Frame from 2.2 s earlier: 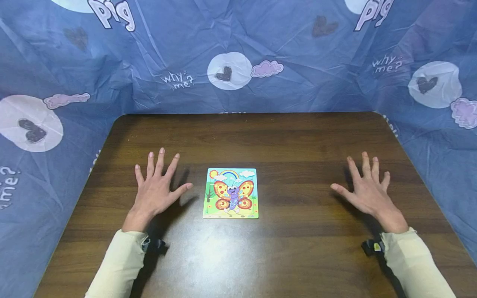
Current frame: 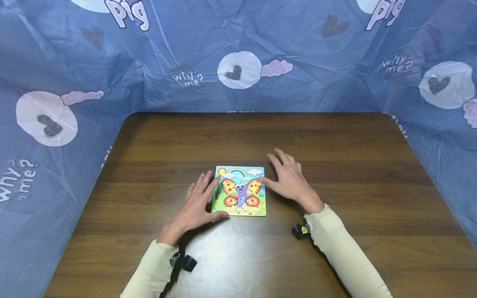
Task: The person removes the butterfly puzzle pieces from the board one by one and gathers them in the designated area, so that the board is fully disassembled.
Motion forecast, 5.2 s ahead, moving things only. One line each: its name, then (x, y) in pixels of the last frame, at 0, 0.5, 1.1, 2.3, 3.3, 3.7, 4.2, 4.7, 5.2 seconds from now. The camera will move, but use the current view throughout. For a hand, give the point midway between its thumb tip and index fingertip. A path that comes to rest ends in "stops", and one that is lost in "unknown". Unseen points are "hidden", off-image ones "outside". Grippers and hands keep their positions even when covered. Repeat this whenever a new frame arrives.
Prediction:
right hand: (260, 166) (246, 169) (235, 170) (219, 174) (217, 174) stops

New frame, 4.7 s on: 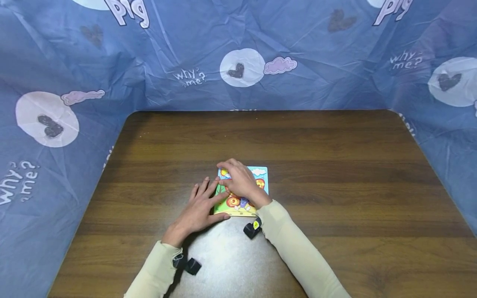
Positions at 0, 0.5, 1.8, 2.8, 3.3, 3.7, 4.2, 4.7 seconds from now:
sun corner puzzle piece: (227, 175) (227, 174) (226, 175) (228, 174) (227, 174) (226, 175) (237, 170) (260, 165)
right hand: (217, 172) (217, 172) (218, 173) (220, 175) (219, 176) (220, 177) (228, 172) (250, 167)

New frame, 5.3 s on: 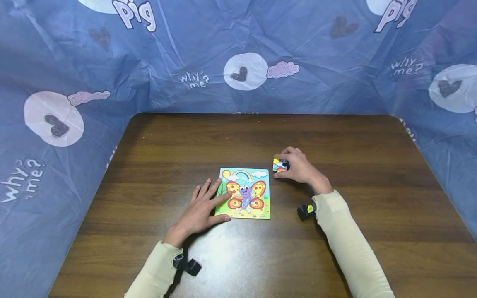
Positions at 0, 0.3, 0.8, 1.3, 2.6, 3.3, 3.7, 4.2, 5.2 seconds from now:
sun corner puzzle piece: (280, 165) (289, 163) (299, 161) stops
right hand: (270, 165) (279, 163) (288, 161) (290, 159) (280, 154) (252, 164) (239, 170) (230, 177) (230, 179)

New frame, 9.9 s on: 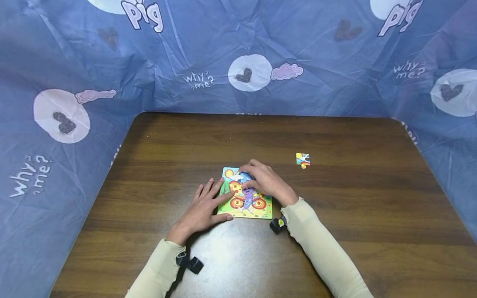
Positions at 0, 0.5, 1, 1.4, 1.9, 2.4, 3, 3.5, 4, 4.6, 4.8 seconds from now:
blue rainbow puzzle piece: (246, 177) (247, 177) (247, 176) (246, 175) (247, 174) (254, 168) (278, 162) (300, 161) (320, 157) (326, 160) (326, 159)
right hand: (238, 177) (238, 176) (238, 175) (237, 175) (237, 174) (245, 169) (267, 163) (288, 161) (307, 158) (314, 160) (313, 160)

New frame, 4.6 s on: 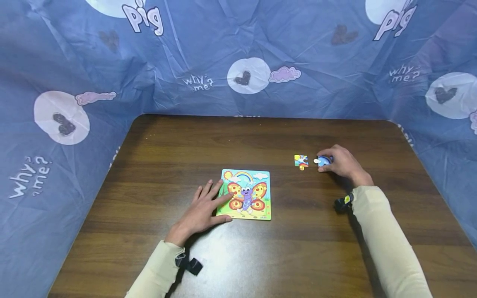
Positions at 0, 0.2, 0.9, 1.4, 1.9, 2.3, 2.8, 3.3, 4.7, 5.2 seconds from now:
right hand: (312, 161) (312, 161) (311, 161) (311, 152) (288, 154) (272, 161) (256, 170) (247, 180) (251, 182) (253, 179)

